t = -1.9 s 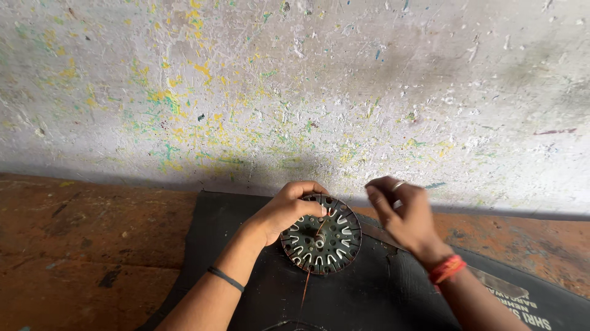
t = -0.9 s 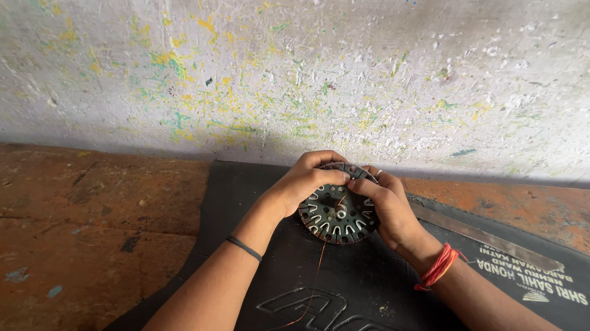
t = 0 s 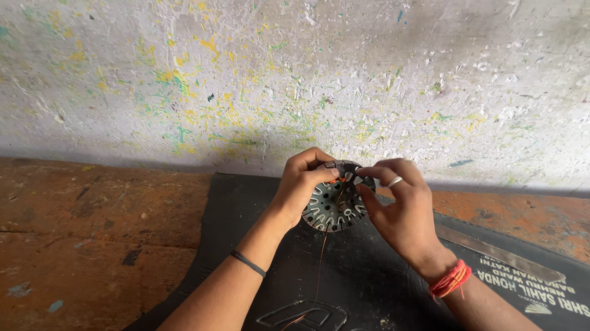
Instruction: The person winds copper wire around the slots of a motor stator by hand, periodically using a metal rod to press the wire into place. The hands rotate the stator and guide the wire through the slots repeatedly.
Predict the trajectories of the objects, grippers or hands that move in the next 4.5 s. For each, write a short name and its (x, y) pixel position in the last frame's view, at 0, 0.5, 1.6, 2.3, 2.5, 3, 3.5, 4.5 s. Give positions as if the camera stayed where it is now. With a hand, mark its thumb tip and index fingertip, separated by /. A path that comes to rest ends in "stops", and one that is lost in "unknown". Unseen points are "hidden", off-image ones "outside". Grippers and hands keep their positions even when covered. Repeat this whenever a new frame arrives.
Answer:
round slotted motor stator: (336, 197) (337, 198) (358, 205) (354, 203) (349, 200) (346, 201) (337, 196) (334, 198)
copper wire: (323, 250) (297, 266) (388, 258) (395, 245) (403, 247) (398, 246) (366, 260) (314, 244)
left hand: (337, 170)/(336, 169) (342, 176)/(343, 172) (366, 194)/(368, 171) (359, 189)/(358, 182) (350, 181)/(345, 189) (346, 173)/(343, 186) (330, 165)/(333, 175) (330, 170)/(334, 169)
right hand: (359, 190)/(359, 170) (347, 202)/(346, 192) (378, 175)/(378, 169) (390, 168)/(383, 167) (397, 164)/(387, 162) (390, 171)/(375, 172) (356, 216)/(348, 222) (350, 204)/(343, 183)

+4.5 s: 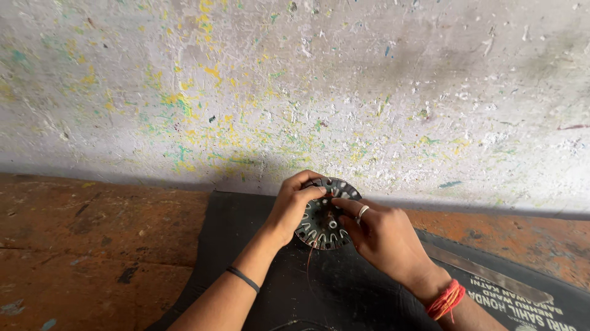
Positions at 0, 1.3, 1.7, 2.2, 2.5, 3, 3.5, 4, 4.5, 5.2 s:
round slotted motor stator: (328, 214) (330, 215) (331, 212) (334, 221) (336, 213) (335, 216) (342, 220) (340, 219) (329, 218) (324, 216)
copper wire: (309, 259) (312, 264) (308, 260) (317, 268) (334, 276) (361, 285) (371, 275) (368, 271) (363, 281) (360, 281)
left hand: (324, 187)/(329, 186) (338, 197)/(331, 187) (333, 192)/(332, 188) (328, 197)/(348, 190) (325, 198)/(337, 206) (324, 203)/(334, 214) (337, 199)/(356, 182) (347, 199)/(352, 178) (331, 188)/(343, 198) (321, 189)/(327, 193)
right hand: (344, 220)/(337, 200) (307, 330)/(306, 322) (329, 284)/(329, 283) (344, 223)/(333, 210) (348, 249)/(342, 242) (351, 222)/(346, 218) (369, 195)/(367, 185) (366, 196)/(367, 190) (357, 210)/(355, 201) (344, 216)/(340, 208)

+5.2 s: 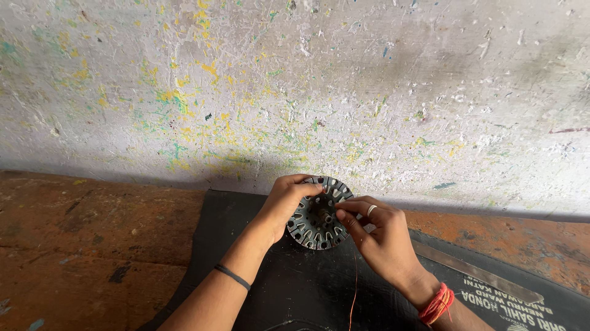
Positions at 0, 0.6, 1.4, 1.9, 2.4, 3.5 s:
copper wire: (356, 279) (359, 272) (319, 253) (318, 241) (302, 259) (323, 262)
right hand: (341, 214)/(337, 205) (344, 213)/(341, 208) (302, 290)/(303, 286) (348, 250)/(324, 228) (317, 237)/(307, 216) (358, 219)/(343, 198)

